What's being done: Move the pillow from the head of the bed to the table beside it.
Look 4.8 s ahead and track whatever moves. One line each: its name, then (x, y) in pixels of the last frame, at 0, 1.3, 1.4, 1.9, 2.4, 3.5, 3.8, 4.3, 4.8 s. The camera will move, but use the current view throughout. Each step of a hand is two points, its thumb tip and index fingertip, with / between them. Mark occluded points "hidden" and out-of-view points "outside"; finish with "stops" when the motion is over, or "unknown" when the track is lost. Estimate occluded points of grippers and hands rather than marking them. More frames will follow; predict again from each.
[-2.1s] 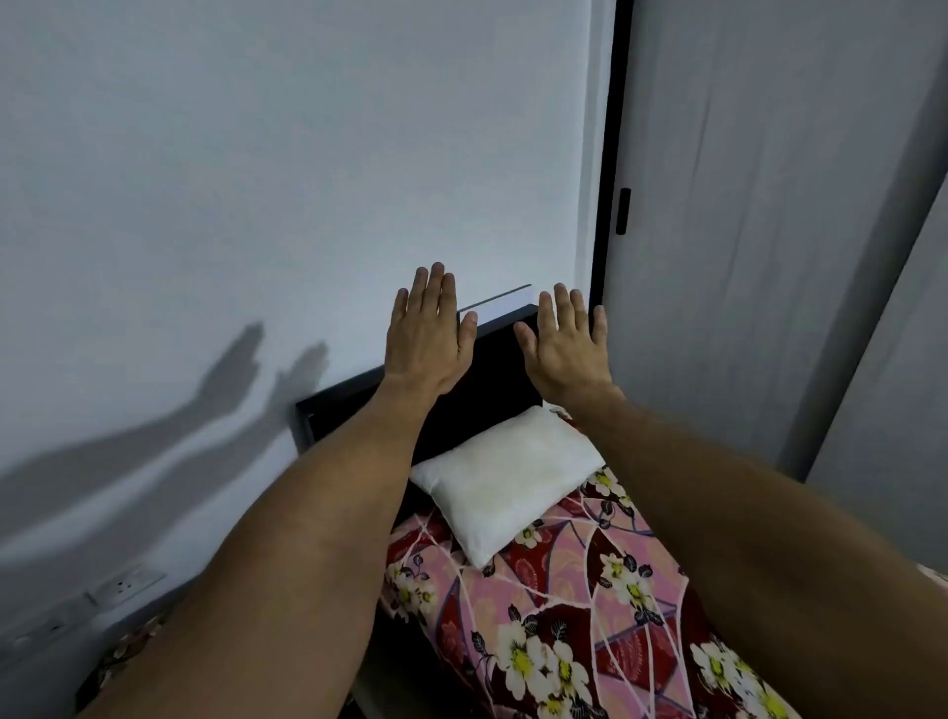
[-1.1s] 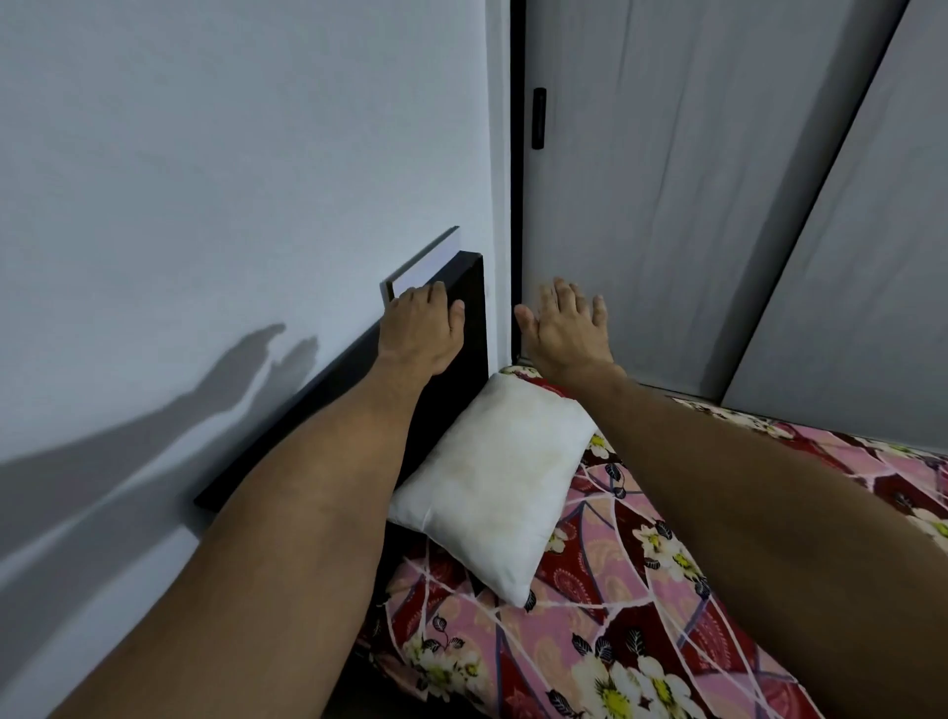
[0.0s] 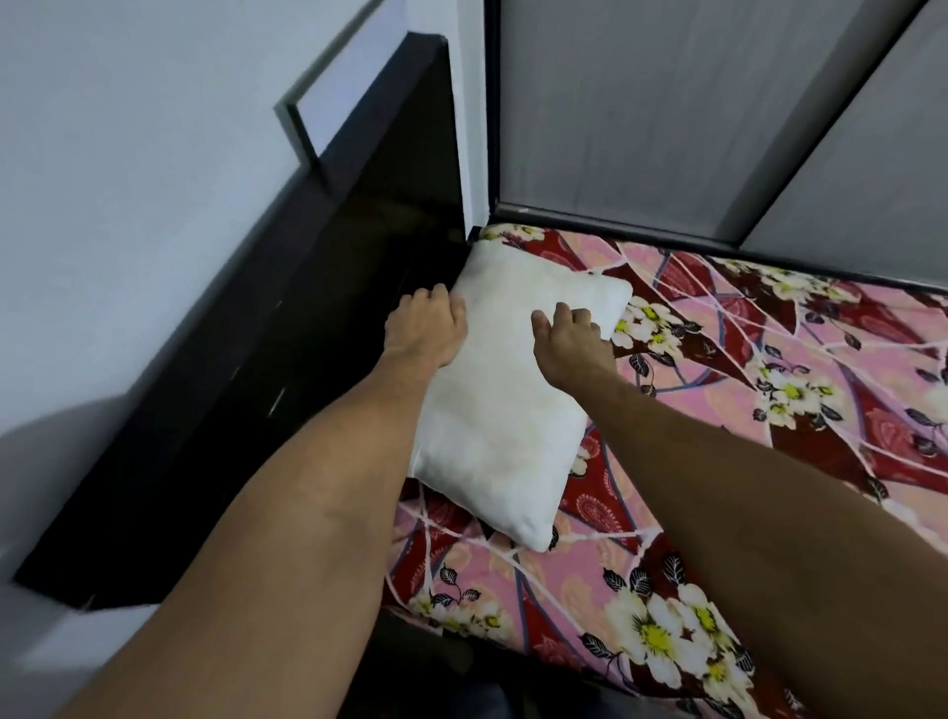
white pillow: (504, 388) (508, 382) (510, 379) (593, 348) outside hidden hidden hidden hidden
left hand: (454, 295)/(439, 295) (457, 311)/(430, 325) (461, 306)/(434, 318) (541, 222)/(508, 236) outside unknown
right hand: (538, 314)/(558, 317) (564, 360)/(596, 373) (568, 358)/(596, 367) (693, 312)/(716, 323) outside unknown

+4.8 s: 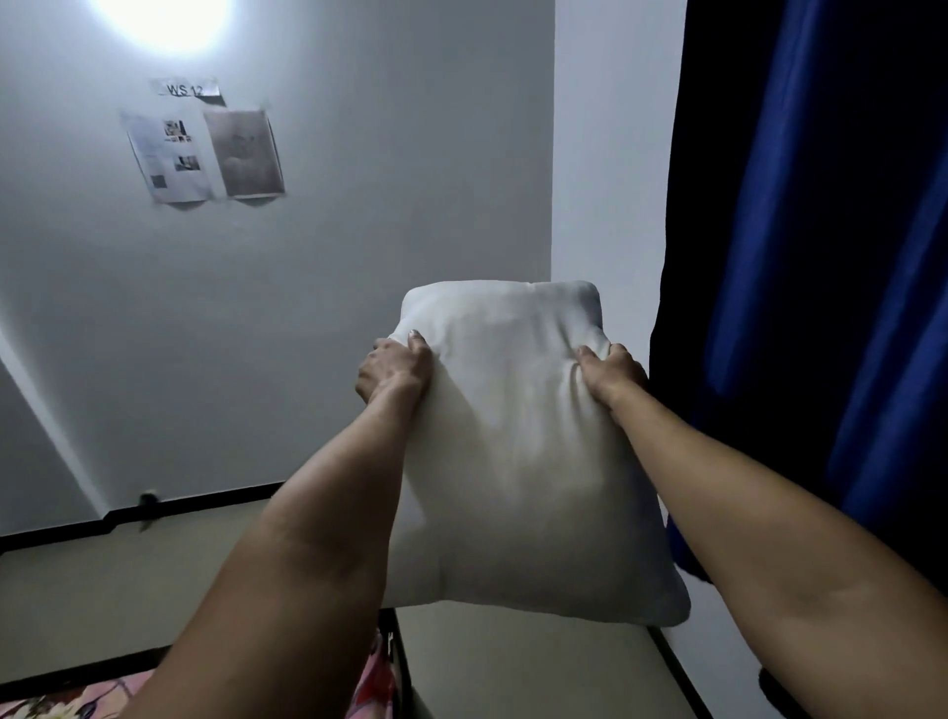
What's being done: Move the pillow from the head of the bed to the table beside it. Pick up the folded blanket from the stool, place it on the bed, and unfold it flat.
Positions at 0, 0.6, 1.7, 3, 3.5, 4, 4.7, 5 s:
white pillow: (514, 445) (544, 331) (536, 275) (522, 306) (527, 300) stops
left hand: (412, 333)/(385, 356) (460, 295)/(439, 314) (484, 278)/(470, 293) (487, 318)/(476, 333) (489, 302)/(477, 310) (479, 256)/(465, 257) (387, 255)/(362, 255) (332, 269)/(298, 269)
right hand: (582, 346)/(607, 352) (585, 301)/(601, 310) (561, 268)/(573, 271) (549, 310)/(560, 313) (539, 304)/(548, 303) (504, 259)/(505, 258) (416, 258)/(411, 253) (365, 267)/(358, 264)

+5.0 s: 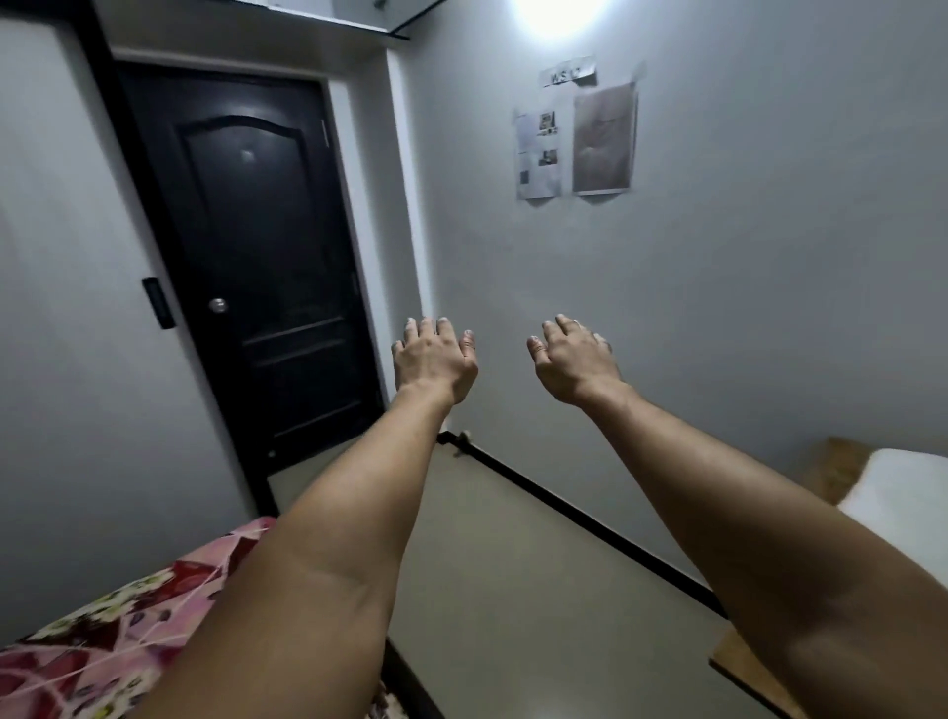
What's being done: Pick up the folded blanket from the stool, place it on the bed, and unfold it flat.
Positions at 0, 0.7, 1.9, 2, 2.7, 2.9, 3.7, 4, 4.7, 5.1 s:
left hand: (466, 334)/(438, 322) outside unknown
right hand: (534, 339)/(548, 326) (98, 427)/(140, 402) unknown

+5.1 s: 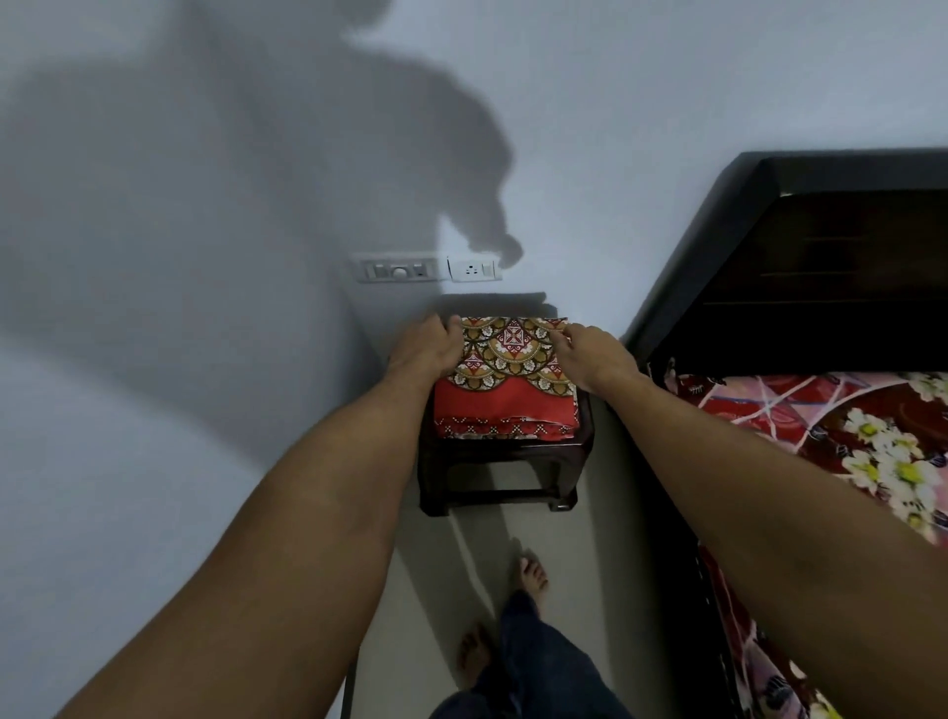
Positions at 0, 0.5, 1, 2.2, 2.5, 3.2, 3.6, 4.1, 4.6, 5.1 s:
red patterned blanket: (507, 377) (507, 377) (507, 377) (508, 371) (524, 357) (713, 266) (940, 224) outside hidden hidden
left hand: (456, 316)/(438, 334) (463, 324)/(446, 342) (455, 351)/(436, 361) (459, 350)/(441, 367) (472, 330)/(454, 344) (660, 184)/(611, 208) (872, 89)/(782, 120) outside unknown
right hand: (555, 329)/(565, 339) (556, 327)/(565, 340) (547, 359)/(565, 358) (540, 377)/(554, 371) (555, 362)/(565, 352) (765, 286)/(782, 282) outside outside unknown

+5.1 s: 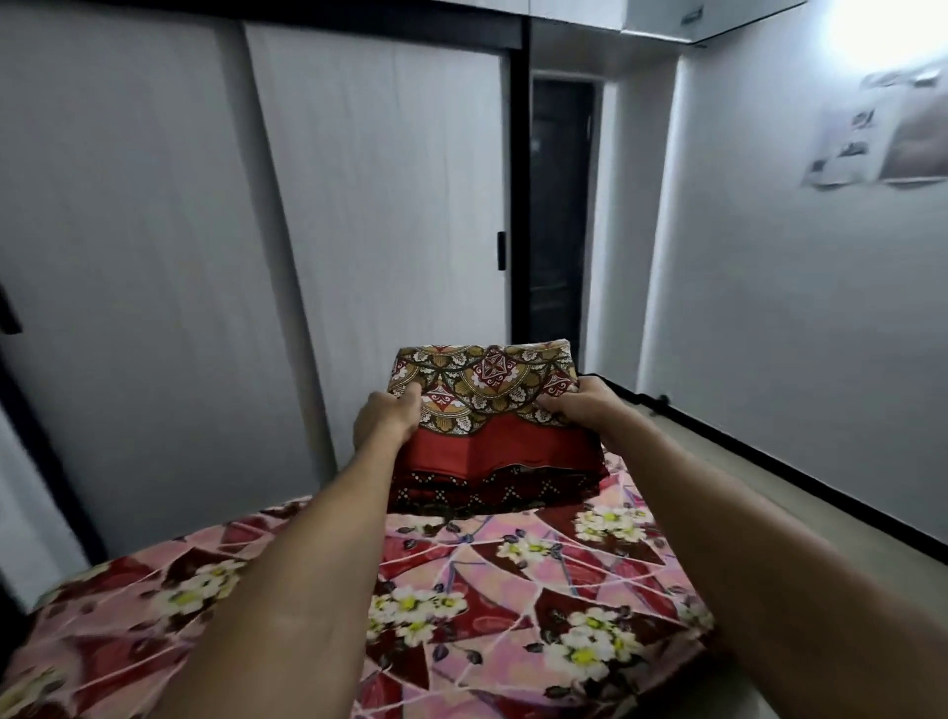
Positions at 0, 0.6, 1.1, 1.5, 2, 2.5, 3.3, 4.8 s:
red patterned blanket: (492, 426) (645, 395) (712, 379) (797, 369) (884, 349) (878, 332) (808, 303) (659, 289)
left hand: (414, 384)/(398, 414) (584, 350)/(564, 370) (657, 331)/(634, 346) (739, 322)/(713, 337) (819, 307)/(789, 323) (820, 297)/(791, 314) (764, 280)/(743, 296) (641, 278)/(630, 295)
right hand: (534, 404)/(544, 402) (688, 387)/(695, 384) (754, 370)/(766, 371) (844, 359)/(862, 363) (938, 338)/outside (921, 321)/(932, 323) (839, 290)/(843, 290) (668, 277)/(665, 278)

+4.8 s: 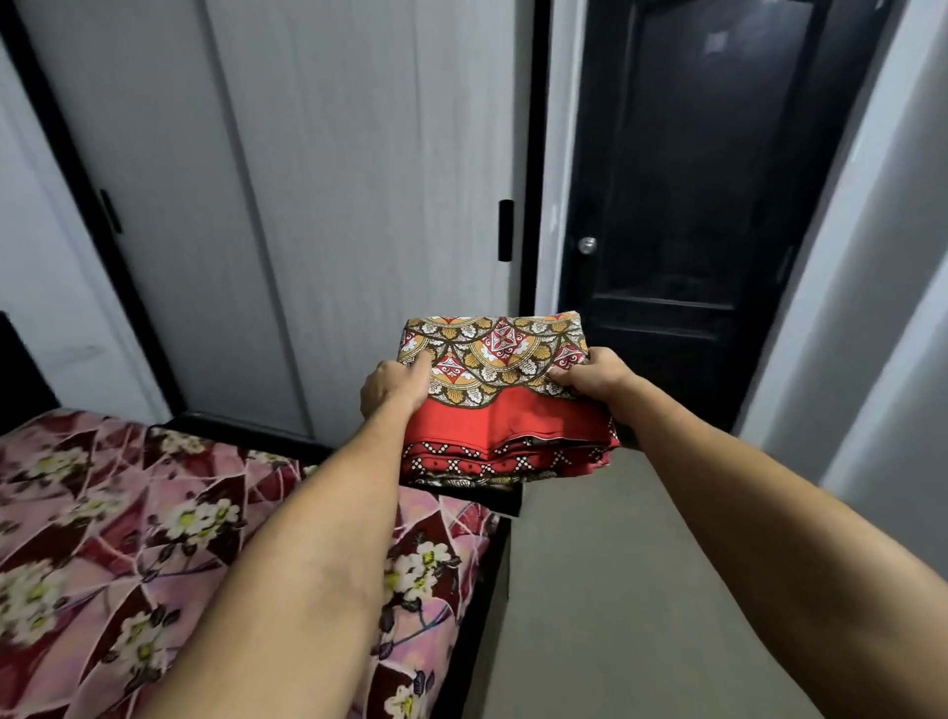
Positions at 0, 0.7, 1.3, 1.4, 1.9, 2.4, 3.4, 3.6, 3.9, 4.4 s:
red patterned blanket: (502, 396) (295, 424) (272, 510) (277, 527) (310, 584) (331, 615) (333, 609) (336, 602) (334, 602) (320, 590)
left hand: (424, 353)/(403, 381) (200, 422)/(202, 449) (191, 531)/(197, 579) (198, 551)/(207, 598) (251, 605)/(242, 653) (279, 658)/(277, 694) (283, 655)/(266, 686) (288, 637)/(260, 661) (323, 625)/(280, 643) (326, 610)/(290, 629)
right hand: (544, 376)/(556, 374) (321, 395)/(330, 387) (289, 468)/(294, 446) (293, 485)/(298, 462) (328, 549)/(329, 540) (344, 579)/(347, 566) (347, 567)/(356, 554) (348, 560)/(355, 553) (338, 558)/(350, 556) (277, 593)/(272, 596)

